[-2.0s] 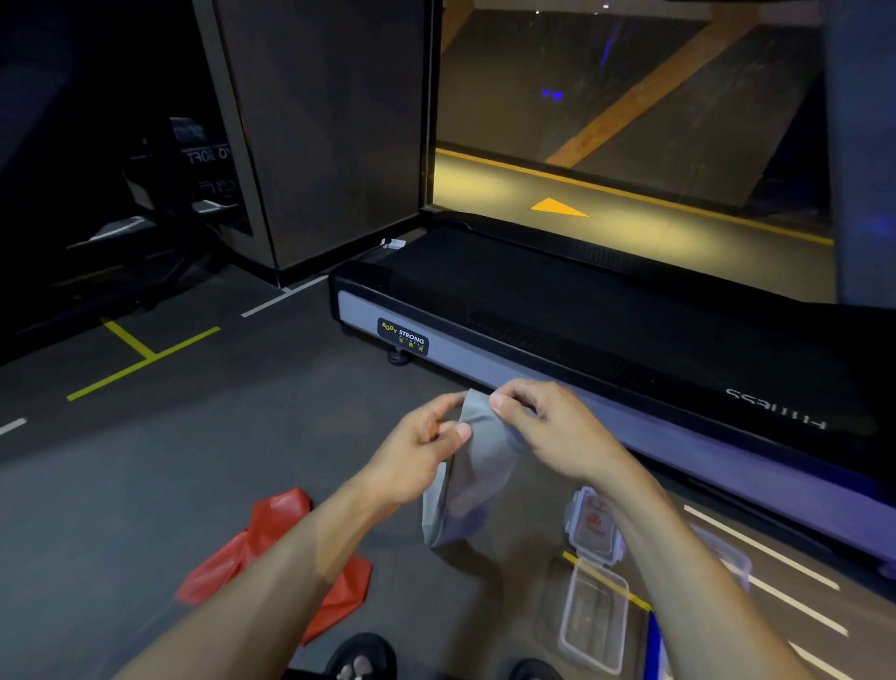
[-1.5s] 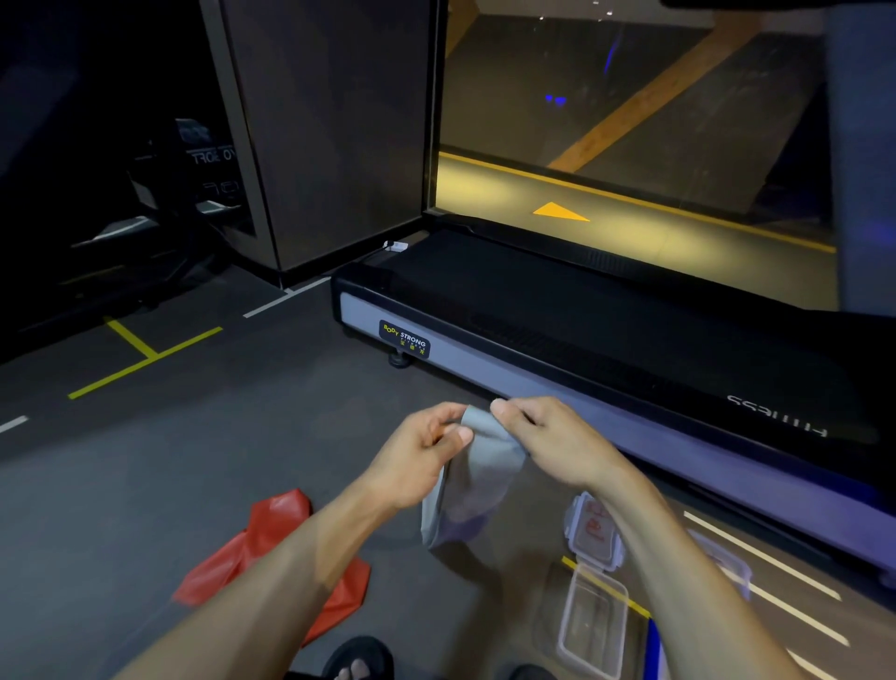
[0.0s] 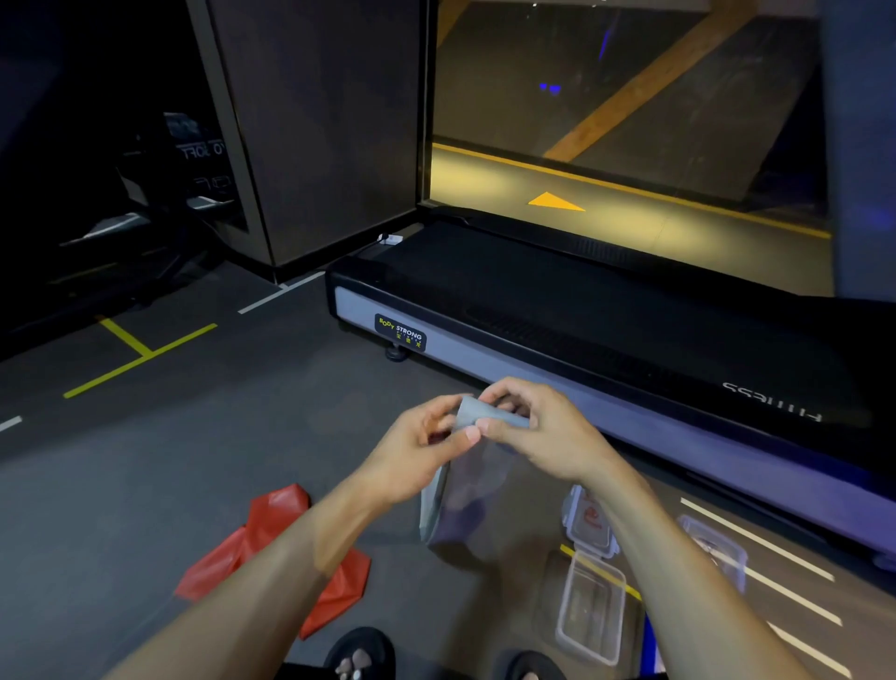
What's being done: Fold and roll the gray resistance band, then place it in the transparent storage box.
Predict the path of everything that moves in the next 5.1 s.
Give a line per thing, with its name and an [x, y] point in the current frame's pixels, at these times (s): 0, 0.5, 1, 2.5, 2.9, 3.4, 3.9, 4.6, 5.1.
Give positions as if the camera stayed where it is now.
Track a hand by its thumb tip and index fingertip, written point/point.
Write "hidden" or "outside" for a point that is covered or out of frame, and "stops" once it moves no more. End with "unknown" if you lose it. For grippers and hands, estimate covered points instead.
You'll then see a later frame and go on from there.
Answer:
gray resistance band: [472, 470] [474, 456] [467, 469] [466, 456] [462, 444] [462, 446] [466, 461] [473, 468] [476, 468]
left hand: [481, 431]/[485, 405] [465, 434]/[468, 437] [459, 440]/[461, 444] [460, 399]/[454, 363] [449, 387]/[448, 348] [450, 380]/[458, 352] [460, 394]/[466, 380] [468, 408]/[467, 397] [464, 425]/[467, 387]
right hand: [479, 424]/[480, 411] [482, 404]/[485, 393] [485, 397]/[512, 429] [468, 383]/[468, 388] [465, 361]/[468, 384] [465, 350]/[505, 395] [464, 380]/[470, 394] [469, 383]/[467, 395] [473, 380]/[474, 399]

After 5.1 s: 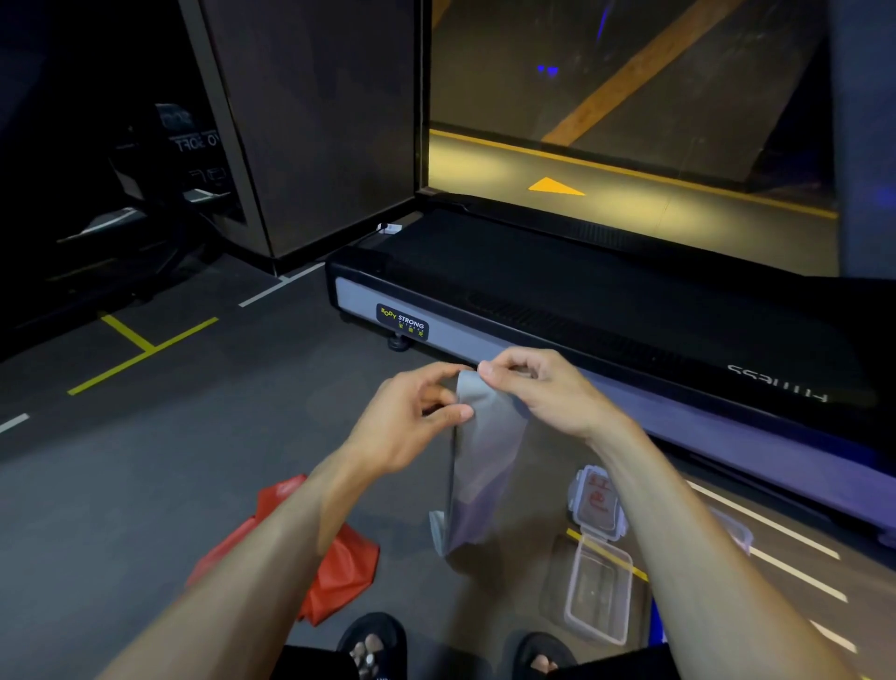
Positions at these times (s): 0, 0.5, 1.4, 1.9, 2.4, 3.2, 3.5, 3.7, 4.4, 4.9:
gray resistance band: [484, 454] [491, 460] [487, 434] [473, 449] [477, 457] [481, 462] [479, 468] [476, 465] [475, 461] [477, 472]
left hand: [471, 412]/[473, 373] [474, 414]/[482, 376] [466, 386]/[478, 402] [461, 376]/[473, 397] [464, 385]/[475, 388] [473, 396]/[485, 362] [476, 394]/[488, 391] [477, 392]/[489, 389] [468, 395]/[478, 408] [480, 398]/[486, 389]
right hand: [480, 366]/[481, 386] [481, 363]/[487, 404] [492, 345]/[497, 354] [492, 337]/[539, 374] [480, 371]/[488, 400] [482, 365]/[495, 402] [486, 367]/[492, 411] [474, 377]/[486, 391] [483, 364]/[498, 399] [470, 399]/[474, 416]

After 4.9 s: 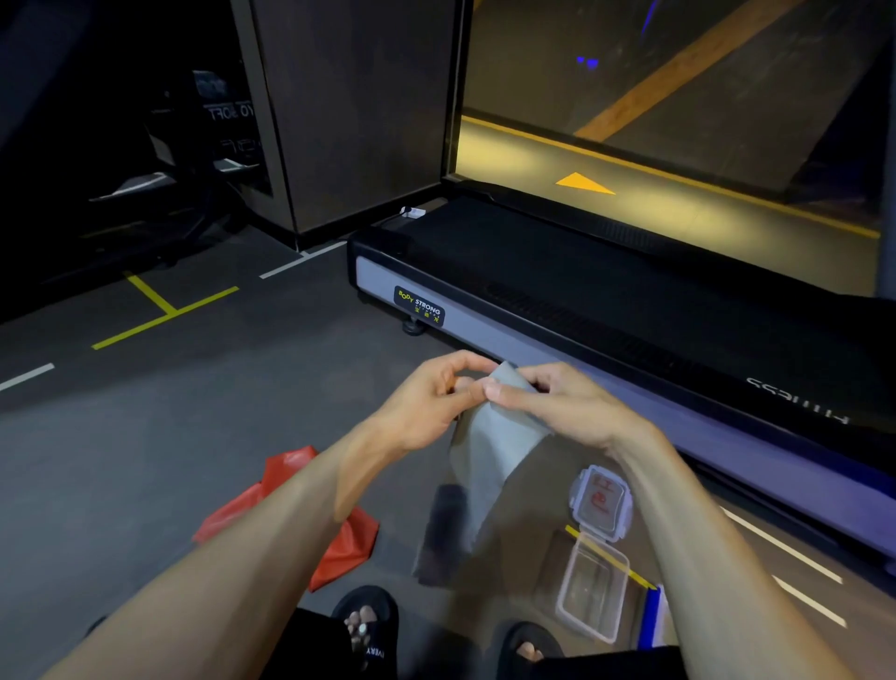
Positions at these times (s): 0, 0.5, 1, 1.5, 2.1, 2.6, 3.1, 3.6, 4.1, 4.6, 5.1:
gray resistance band: [486, 456] [489, 441] [491, 449] [486, 457] [491, 447] [484, 457] [493, 434] [499, 447] [493, 442] [486, 457] [505, 424]
left hand: [495, 383]/[501, 375] [489, 379]/[496, 375] [489, 387]/[507, 368] [489, 382]/[497, 383] [491, 389]/[505, 360] [493, 372]/[502, 388] [485, 382]/[502, 372] [503, 393]/[514, 416] [492, 388]/[508, 405] [489, 390]/[492, 397] [490, 420]/[501, 411]
right hand: [486, 383]/[487, 401] [504, 361]/[508, 371] [505, 357]/[500, 392] [496, 382]/[506, 382] [505, 360]/[495, 382] [496, 383]/[505, 378] [505, 369]/[518, 375] [509, 375]/[527, 367] [509, 370]/[524, 377] [498, 382]/[510, 419] [506, 379]/[513, 351]

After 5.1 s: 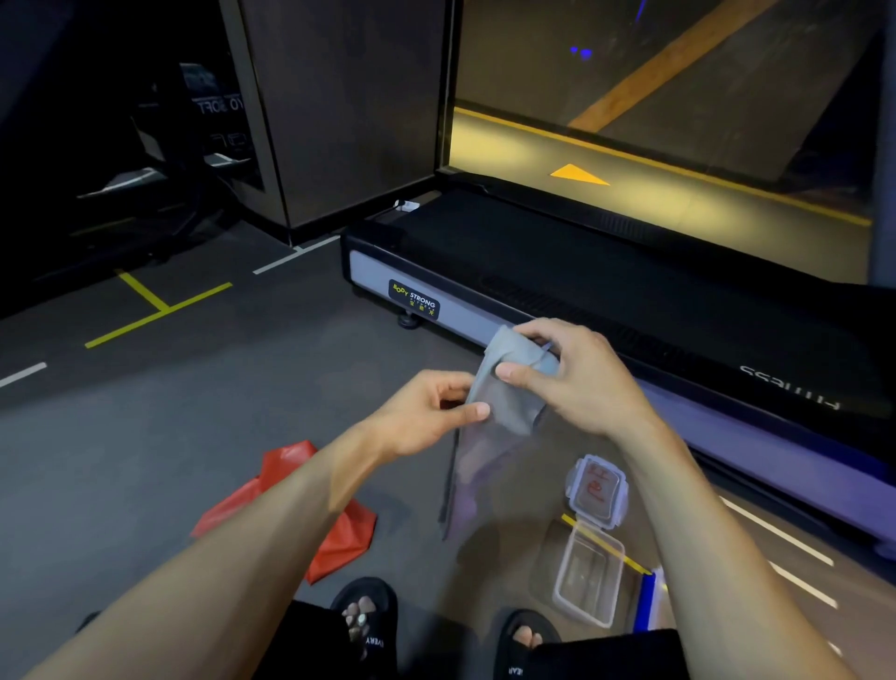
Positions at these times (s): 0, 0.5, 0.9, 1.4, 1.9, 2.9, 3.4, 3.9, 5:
gray resistance band: [498, 414] [489, 425] [483, 427] [487, 432] [495, 426] [488, 437] [491, 439] [499, 429] [500, 415]
left hand: [484, 410]/[495, 401] [480, 387]/[486, 406] [479, 380]/[490, 389] [481, 383]/[493, 370] [485, 408]/[496, 407] [484, 398]/[495, 359] [486, 399]/[496, 369] [493, 416]/[506, 389] [464, 410]/[489, 398]
right hand: [499, 368]/[506, 341] [508, 346]/[517, 347] [502, 336]/[541, 382] [491, 360]/[502, 370] [517, 347]/[513, 360] [493, 347]/[490, 378] [495, 351]/[489, 385] [503, 351]/[508, 373] [507, 348]/[496, 348]

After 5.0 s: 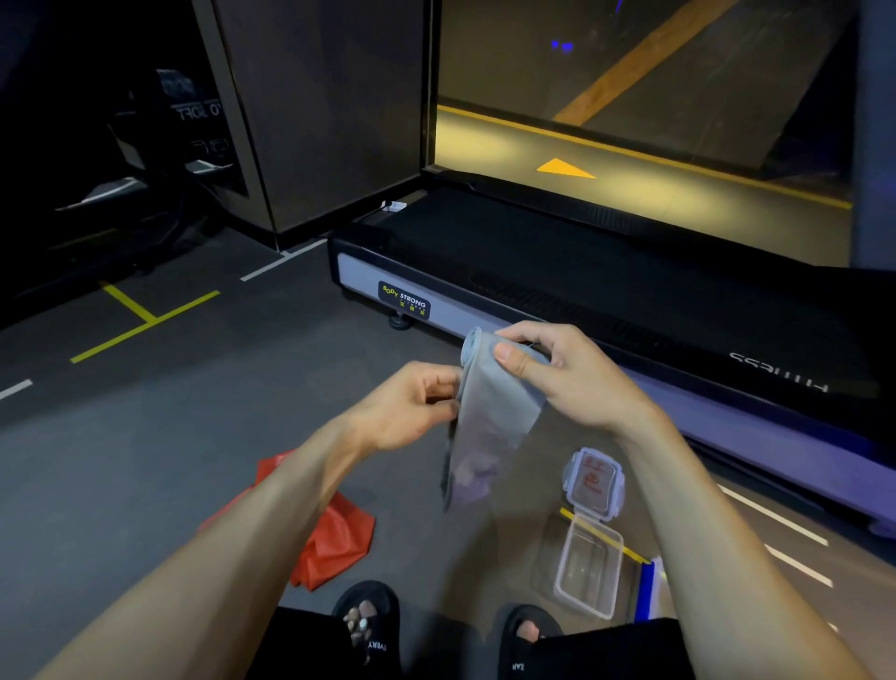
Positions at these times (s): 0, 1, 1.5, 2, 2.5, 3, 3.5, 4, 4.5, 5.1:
gray resistance band: [491, 414] [490, 422] [487, 430] [491, 424] [483, 421] [472, 428] [471, 435] [464, 432] [461, 437] [455, 442]
left hand: [455, 410]/[480, 396] [485, 425]/[484, 433] [472, 432]/[491, 439] [478, 429]/[496, 415] [467, 403]/[484, 401] [448, 374]/[480, 389] [465, 409]/[491, 403] [458, 412]/[474, 412] [458, 414]/[464, 417] [459, 409]/[461, 397]
right hand: [495, 346]/[484, 346] [488, 342]/[476, 345] [494, 340]/[482, 345] [502, 328]/[492, 345] [512, 307]/[540, 361] [518, 322]/[522, 372] [524, 330]/[522, 379] [497, 361]/[489, 381] [501, 369]/[480, 390] [481, 363]/[476, 385]

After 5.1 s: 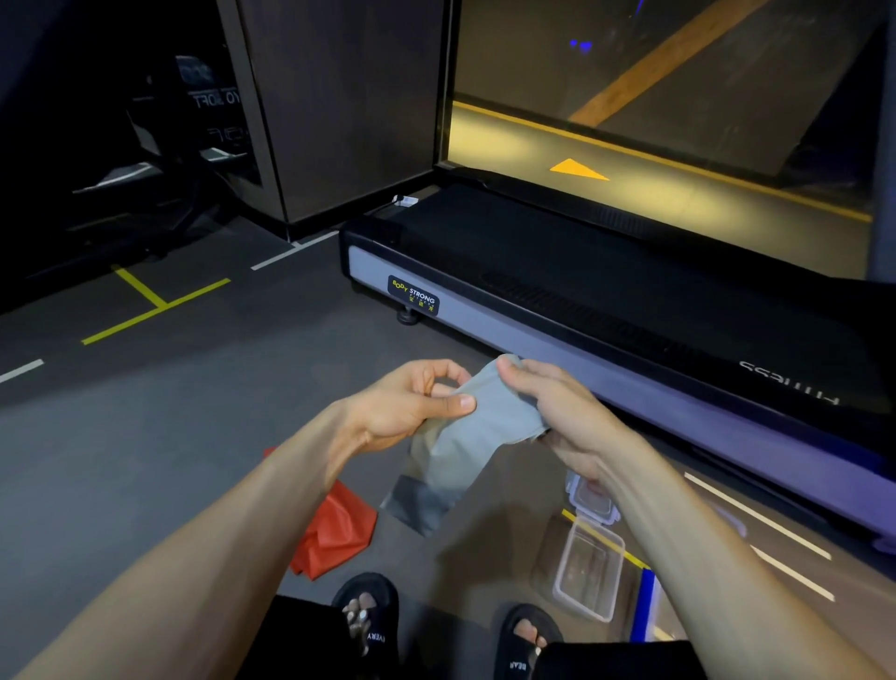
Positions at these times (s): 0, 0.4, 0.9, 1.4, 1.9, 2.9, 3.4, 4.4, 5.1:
gray resistance band: [466, 439] [473, 437] [474, 439] [480, 436] [480, 435] [480, 415] [475, 422] [482, 409] [500, 400]
left hand: [471, 406]/[474, 393] [483, 405]/[488, 387] [482, 406]/[500, 369] [488, 398]/[495, 348] [492, 390]/[495, 349] [482, 374]/[492, 346] [484, 377]/[494, 367] [480, 368]/[472, 368] [455, 459]/[468, 446]
right hand: [495, 360]/[489, 382] [500, 359]/[488, 390] [489, 373]/[481, 380] [495, 364]/[500, 356] [508, 347]/[488, 367] [513, 330]/[490, 358] [502, 338]/[488, 358] [507, 335]/[484, 365] [512, 344]/[517, 332]

